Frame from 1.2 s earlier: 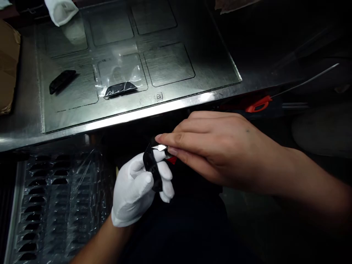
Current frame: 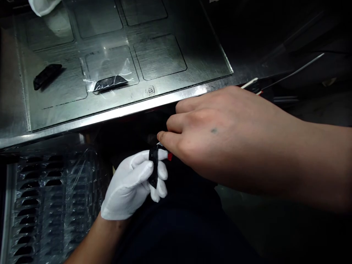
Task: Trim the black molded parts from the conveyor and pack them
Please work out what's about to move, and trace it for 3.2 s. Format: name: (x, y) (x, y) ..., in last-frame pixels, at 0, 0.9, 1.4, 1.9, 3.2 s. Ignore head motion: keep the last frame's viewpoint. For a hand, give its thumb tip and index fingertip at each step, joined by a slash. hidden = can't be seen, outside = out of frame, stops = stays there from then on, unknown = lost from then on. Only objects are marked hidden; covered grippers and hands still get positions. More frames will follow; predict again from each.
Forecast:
black molded plastic part: (153, 164) (158, 163) (145, 164) (132, 151) (134, 155)
cream utility knife marked A06: (206, 114) (210, 116) (168, 133) (165, 147) (162, 154)
left hand: (151, 160)/(166, 156) (157, 159)/(171, 156) (138, 158)/(160, 151) (129, 153)/(133, 138) (136, 158)/(135, 143)
right hand: (156, 145)/(186, 156) (170, 147)/(187, 156) (189, 133)/(198, 136) (174, 150)/(171, 146) (173, 156)/(177, 158)

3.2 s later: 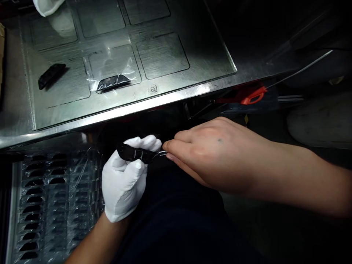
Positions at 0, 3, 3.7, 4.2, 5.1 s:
black molded plastic part: (137, 154) (157, 139) (127, 137) (108, 67) (111, 67)
cream utility knife marked A06: (164, 153) (215, 55) (215, 55) (187, 54) (126, 53)
left hand: (140, 156)/(138, 142) (165, 141)/(159, 138) (132, 139)/(132, 119) (100, 141)/(117, 131) (95, 77)/(93, 69)
right hand: (176, 155)/(180, 157) (242, 95)/(239, 100) (138, 138)/(138, 137) (112, 59)/(121, 63) (131, 49)/(124, 46)

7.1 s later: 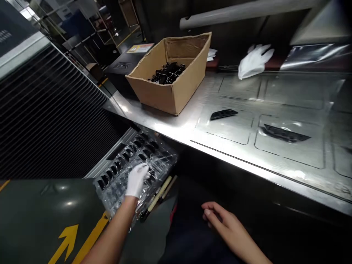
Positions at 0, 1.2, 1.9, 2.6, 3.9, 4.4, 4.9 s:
black molded plastic part: (285, 134) (283, 137) (296, 112) (283, 113) hidden hidden (298, 133)
clear protective film strip: (316, 59) (316, 59) (316, 59) (338, 74) outside stops
left hand: (149, 166)/(148, 165) (295, 143)/(302, 140) (308, 119)/(318, 117) (301, 117)/(296, 110) unknown
right hand: (205, 208)/(202, 209) (244, 230)/(232, 224) (275, 245)/(263, 240) (276, 252)/(263, 246) unknown

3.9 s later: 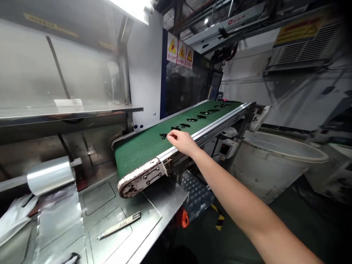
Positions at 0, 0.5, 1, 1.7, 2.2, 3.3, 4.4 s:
black molded part with sprue: (164, 136) (147, 137) outside outside outside outside outside
right hand: (168, 141)/(167, 142) (146, 143)/(151, 142) outside outside outside outside outside

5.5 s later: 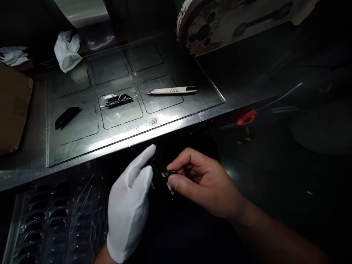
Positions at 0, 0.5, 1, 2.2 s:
black molded part with sprue: (159, 178) (160, 176) (159, 176) (165, 172)
right hand: (168, 187)/(170, 171) (167, 175)/(171, 166) (168, 179)/(171, 167) (169, 160)/(170, 163)

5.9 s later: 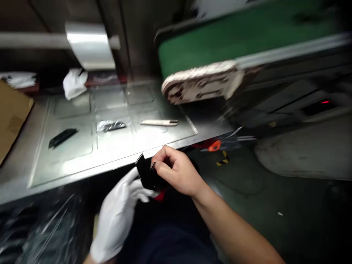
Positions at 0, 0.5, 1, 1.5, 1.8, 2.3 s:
black molded part with sprue: (147, 173) (139, 199) (140, 205) stops
right hand: (157, 166)/(159, 165) (149, 193)/(152, 194) (151, 198)/(154, 198) (148, 198)/(150, 200) (146, 195)/(149, 205) (148, 194)/(152, 206)

